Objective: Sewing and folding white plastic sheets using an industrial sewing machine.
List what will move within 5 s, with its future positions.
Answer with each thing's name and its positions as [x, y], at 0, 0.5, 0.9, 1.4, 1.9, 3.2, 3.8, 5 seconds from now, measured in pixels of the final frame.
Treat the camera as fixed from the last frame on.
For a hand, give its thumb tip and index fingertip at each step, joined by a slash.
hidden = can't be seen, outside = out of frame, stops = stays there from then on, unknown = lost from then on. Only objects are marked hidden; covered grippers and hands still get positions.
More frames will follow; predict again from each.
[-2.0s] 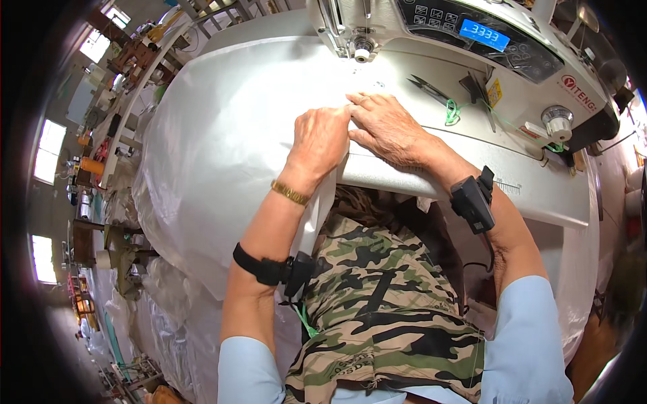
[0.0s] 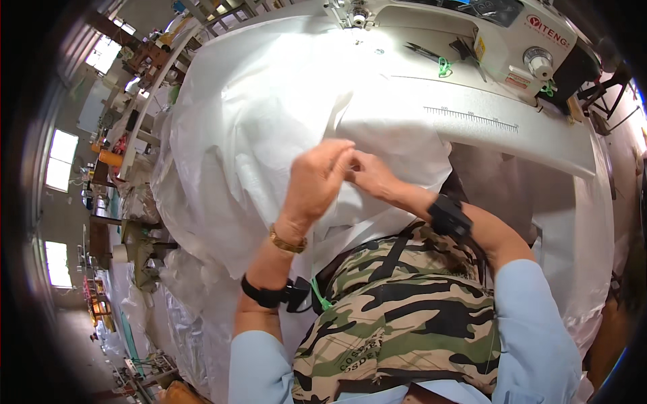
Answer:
large white woven plastic sheet: [288, 131] [282, 138] [272, 141] [269, 138] [283, 157] [288, 163] stops
clear plastic liner: hidden [299, 274] [310, 168] [311, 187] [358, 200] [337, 254] [351, 230] [336, 187]
left hand: [342, 151]/[341, 143] [302, 192]/[305, 180] [237, 122]/[238, 128] [272, 123]/[256, 121] [335, 204]/[318, 213] [351, 196]/[340, 206] [332, 192]/[339, 199] [320, 184]/[312, 193]
right hand: [341, 174]/[341, 160] [300, 270]/[303, 258] [350, 79]/[347, 80] [334, 164]/[327, 171] [382, 212]/[379, 230] [351, 283]/[355, 272] [357, 202]/[353, 214] [380, 282]/[387, 274]

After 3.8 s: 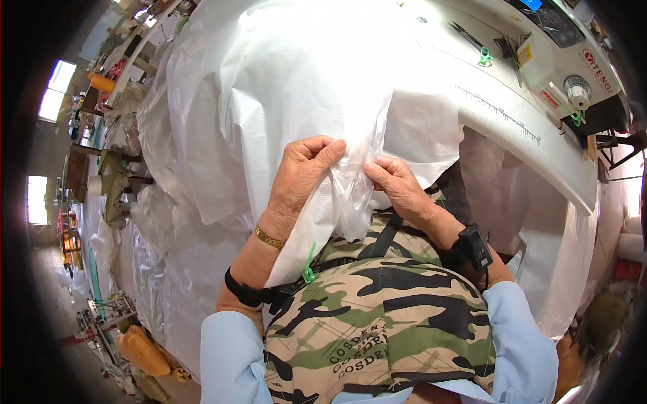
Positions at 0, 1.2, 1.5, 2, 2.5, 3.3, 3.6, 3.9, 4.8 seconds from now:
large white woven plastic sheet: [293, 106] [302, 98] [280, 98] [282, 100] [293, 41] [262, 85] [263, 88] [259, 84] [271, 88]
clear plastic liner: [352, 192] [354, 138] hidden hidden hidden hidden hidden hidden hidden
left hand: [343, 145]/[348, 155] [337, 131]/[325, 140] [352, 144]/[352, 151] [346, 138]/[331, 153] [315, 62]/[295, 60] [313, 150]/[314, 146] [313, 155]/[316, 132] [327, 147]/[318, 125] [311, 139]/[320, 127]
right hand: [366, 163]/[356, 176] [379, 259]/[391, 251] [334, 253]/[344, 246] [319, 245]/[326, 237] [284, 137]/[279, 120] [361, 72]/[360, 67] [363, 66]/[365, 64] [371, 67]/[371, 61] [376, 51]/[390, 36]

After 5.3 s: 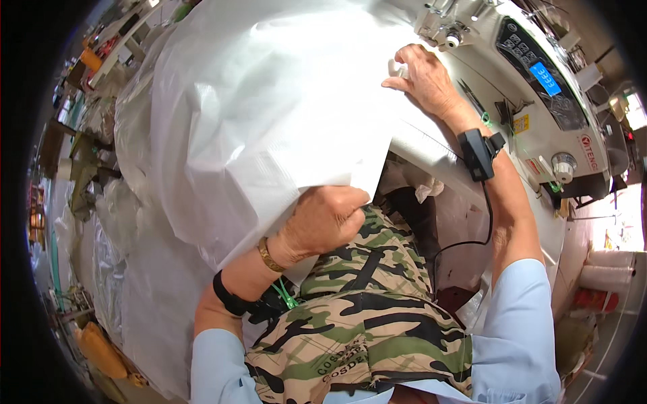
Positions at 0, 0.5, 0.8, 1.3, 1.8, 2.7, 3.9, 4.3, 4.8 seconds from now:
large white woven plastic sheet: [273, 116] [290, 86] [294, 68] [284, 63] [271, 73] [270, 76] [299, 105] stops
clear plastic liner: hidden hidden hidden hidden [292, 169] [293, 173] [345, 186] [325, 232] [329, 243]
left hand: [353, 209]/[364, 201] [359, 188]/[348, 192] [372, 142]/[361, 143] [395, 76]/[389, 71] [308, 68]/[311, 63] [313, 66]/[316, 62] [374, 226]/[385, 207] [329, 232]/[320, 214] [371, 195]/[373, 155]
right hand: [383, 85]/[401, 62] [380, 104]/[401, 75] [381, 108]/[401, 73] [396, 90]/[397, 71] [402, 98]/[404, 78] [324, 175]/[316, 162] [351, 181]/[340, 179] [340, 289]/[335, 295] [319, 287]/[332, 284]

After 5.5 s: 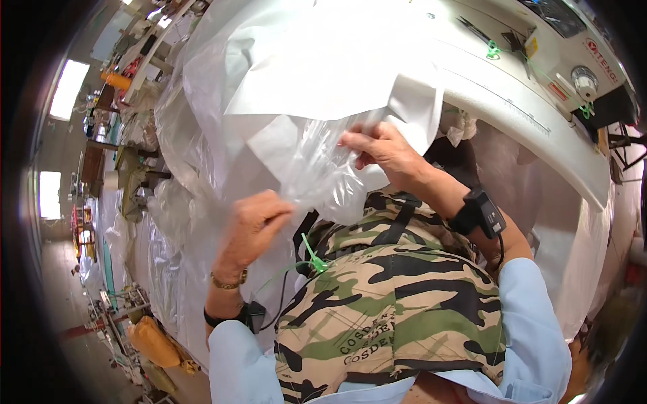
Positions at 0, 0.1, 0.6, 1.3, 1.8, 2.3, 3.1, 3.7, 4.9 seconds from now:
large white woven plastic sheet: [313, 66] [313, 66] [313, 66] [313, 66] [313, 66] [313, 66] [313, 66] [313, 66] [327, 62]
clear plastic liner: [323, 172] [292, 169] [241, 166] [234, 175] [215, 158] [217, 194] [299, 183] [281, 178] [270, 164]
left hand: [286, 216]/[290, 206] [236, 207]/[237, 200] [90, 201]/[90, 199] [232, 202]/[232, 186] [106, 229]/[110, 228] [106, 269]/[97, 255] [272, 225]/[269, 224] [385, 116]/[374, 99] [368, 101]/[375, 111]
right hand: [347, 133]/[343, 148] [357, 125]/[348, 142] [427, 105]/[398, 100] [286, 97]/[276, 125] outside outside [405, 209]/[405, 203] [409, 183]/[421, 172] [362, 180]/[369, 177]

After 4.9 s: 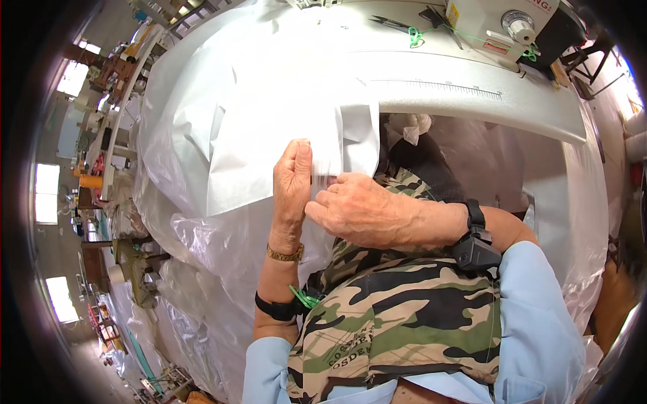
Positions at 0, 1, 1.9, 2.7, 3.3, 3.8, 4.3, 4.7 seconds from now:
large white woven plastic sheet: [263, 116] [263, 121] [248, 131] [251, 120] [220, 67] [239, 115] [247, 144] [240, 137]
clear plastic liner: [243, 237] [232, 244] [224, 247] [219, 240] [182, 216] [210, 239] [222, 242] [219, 243]
left hand: [309, 145]/[319, 150] [297, 138]/[296, 154] [309, 144]/[309, 157] [296, 155]/[292, 169] [234, 84]/[221, 87] [290, 179]/[290, 177] [301, 173]/[306, 178] [314, 181]/[296, 164]
right hand: [330, 220]/[335, 216] [370, 160]/[382, 153] [323, 221]/[339, 221] [300, 234]/[306, 226] [172, 166]/[173, 166] [327, 192]/[325, 181] [314, 158]/[301, 156] [314, 169]/[308, 162]

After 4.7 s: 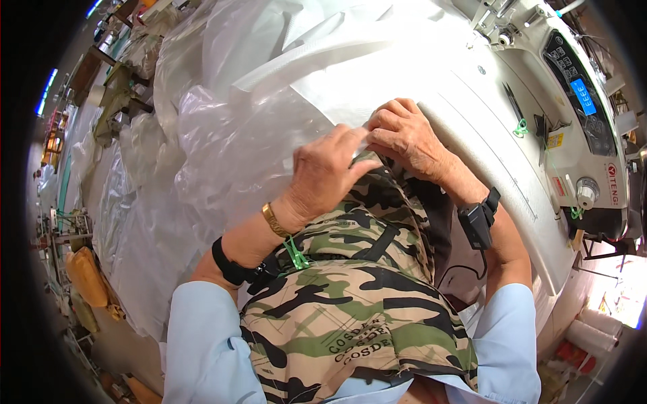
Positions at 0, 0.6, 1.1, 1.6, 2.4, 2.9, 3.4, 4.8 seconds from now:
large white woven plastic sheet: [329, 66] [326, 64] [348, 58] [362, 37] [348, 15] [359, 17] [360, 12] [389, 44]
clear plastic liner: [248, 151] [248, 151] [246, 136] [233, 122] [224, 111] [231, 106] [234, 103] [305, 129]
left hand: [367, 159]/[366, 134] [356, 140]/[371, 120] [368, 155]/[375, 146] [394, 133]/[387, 131] [441, 68]/[432, 67] [434, 81]/[431, 80] [439, 59]/[438, 57] outside
right hand: [372, 149]/[372, 139] [400, 105]/[400, 99] [420, 93]/[431, 71] [427, 83]/[449, 72] [452, 70]/[452, 69] [455, 69]/[449, 67] [447, 72]/[446, 67] [469, 78]/[472, 60]

